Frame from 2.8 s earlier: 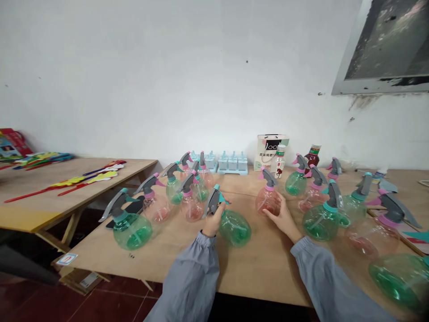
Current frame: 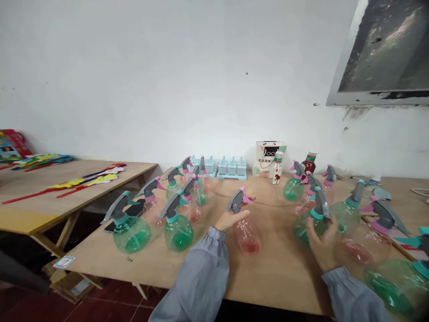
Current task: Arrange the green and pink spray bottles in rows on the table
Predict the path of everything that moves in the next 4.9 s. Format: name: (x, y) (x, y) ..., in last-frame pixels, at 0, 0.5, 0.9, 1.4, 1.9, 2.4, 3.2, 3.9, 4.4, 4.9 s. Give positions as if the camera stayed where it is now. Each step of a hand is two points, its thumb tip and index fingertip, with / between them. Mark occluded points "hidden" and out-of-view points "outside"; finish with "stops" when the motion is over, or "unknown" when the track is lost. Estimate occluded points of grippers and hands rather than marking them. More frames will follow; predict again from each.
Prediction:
pink spray bottle: (247, 232) (243, 227) (242, 225) (244, 232) (244, 230) (236, 219) (225, 177) (229, 174) stops
green spray bottle with teal collar: (310, 224) (274, 205) (275, 205) (278, 206) (278, 207) (276, 206) (271, 208) (242, 216) (239, 222) (238, 227)
left hand: (250, 210)/(249, 195) (242, 197)/(240, 189) (238, 193)/(236, 193) (240, 195)/(240, 199) (240, 196)/(239, 200) (242, 210)/(232, 194) (234, 179)/(224, 172) (244, 197)/(239, 190) (233, 193)/(233, 194) (232, 192)/(235, 196)
right hand: (305, 219)/(321, 209) (270, 204)/(279, 197) (270, 206)/(280, 198) (272, 206)/(283, 198) (273, 206)/(283, 199) (271, 206)/(282, 199) (267, 211)/(276, 199) unknown

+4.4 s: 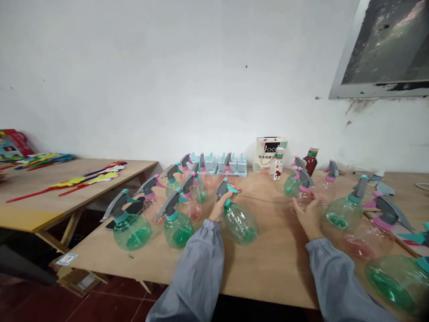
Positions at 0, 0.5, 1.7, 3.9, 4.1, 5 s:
green spray bottle with teal collar: (239, 219) (237, 224) hidden (225, 188) stops
pink spray bottle: (304, 195) (301, 195) (296, 196) (243, 222) (244, 221) (241, 215)
green spray bottle with pink collar: (292, 182) (292, 182) (292, 182) hidden (284, 201) (281, 203)

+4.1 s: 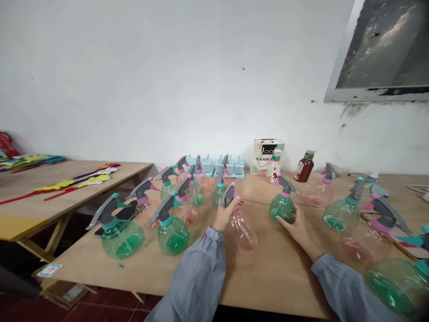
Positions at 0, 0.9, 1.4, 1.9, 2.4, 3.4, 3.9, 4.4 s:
pink spray bottle: (242, 225) (238, 219) (237, 232) (215, 220) (218, 211) stops
green spray bottle with pink collar: (282, 204) (279, 206) (279, 206) (279, 207) (278, 210) (252, 239) (252, 244) (243, 251)
green spray bottle with teal collar: (397, 284) (397, 284) (397, 284) (397, 284) (397, 284) (317, 237) (288, 220) (286, 204)
left hand: (239, 195)/(239, 197) (235, 196)/(235, 196) (242, 203)/(243, 208) (224, 200)/(222, 193) (231, 215)/(209, 195) (252, 212)/(248, 193) (245, 206)/(248, 210) (245, 208)/(249, 214)

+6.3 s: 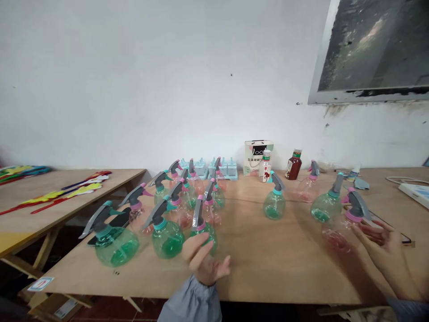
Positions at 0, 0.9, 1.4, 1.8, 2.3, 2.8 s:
green spray bottle with teal collar: (274, 201) (272, 202) (270, 212) (265, 214) (267, 213) (270, 217)
pink spray bottle: (345, 231) (261, 234) (254, 240) (241, 247) (243, 247) (244, 246)
left hand: (222, 251)/(208, 242) (267, 248)/(262, 225) (268, 248)/(256, 234) (253, 254)/(237, 235) stops
right hand: (348, 227)/(364, 220) (270, 188)/(269, 182) (265, 201)/(266, 188) (268, 193)/(267, 192) (276, 194)/(269, 187) (279, 192)/(269, 187)

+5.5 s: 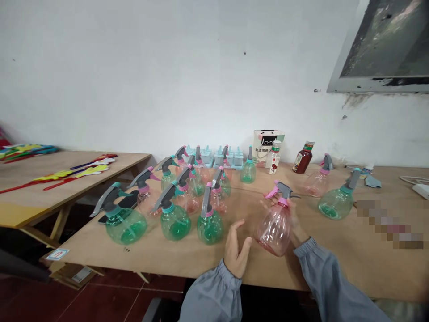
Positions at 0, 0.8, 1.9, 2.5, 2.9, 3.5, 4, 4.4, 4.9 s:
pink spray bottle: (276, 225) (267, 232) (250, 184) stops
green spray bottle with teal collar: (337, 200) (337, 200) (337, 200) (318, 205) (266, 210) (261, 218) (260, 220) (258, 222) (256, 218)
left hand: (246, 236)/(243, 223) (244, 235)/(244, 228) (243, 235)/(238, 224) (242, 236)/(238, 224) (243, 236)/(241, 226) (250, 240)/(239, 222) (258, 245)/(238, 220) (259, 245)/(243, 220) (253, 235)/(241, 216)
right hand: (288, 195)/(265, 193) (271, 201)/(263, 197) unknown

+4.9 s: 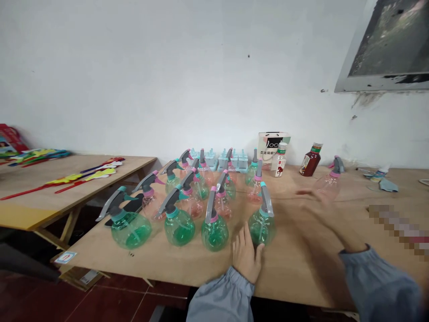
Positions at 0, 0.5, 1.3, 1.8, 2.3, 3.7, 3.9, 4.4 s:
green spray bottle with teal collar: (261, 224) (259, 222) (259, 222) (259, 222) (259, 222) (259, 222) (263, 221) (275, 228)
pink spray bottle: (328, 183) (325, 205) (318, 258) (307, 264) (311, 263) (319, 179) stops
left hand: (259, 242)/(246, 222) (254, 241)/(241, 219) (257, 243)/(243, 220) (254, 245)/(243, 221) (255, 245)/(244, 221) (254, 244)/(245, 223) (254, 244)/(249, 222) (258, 249)/(258, 228)

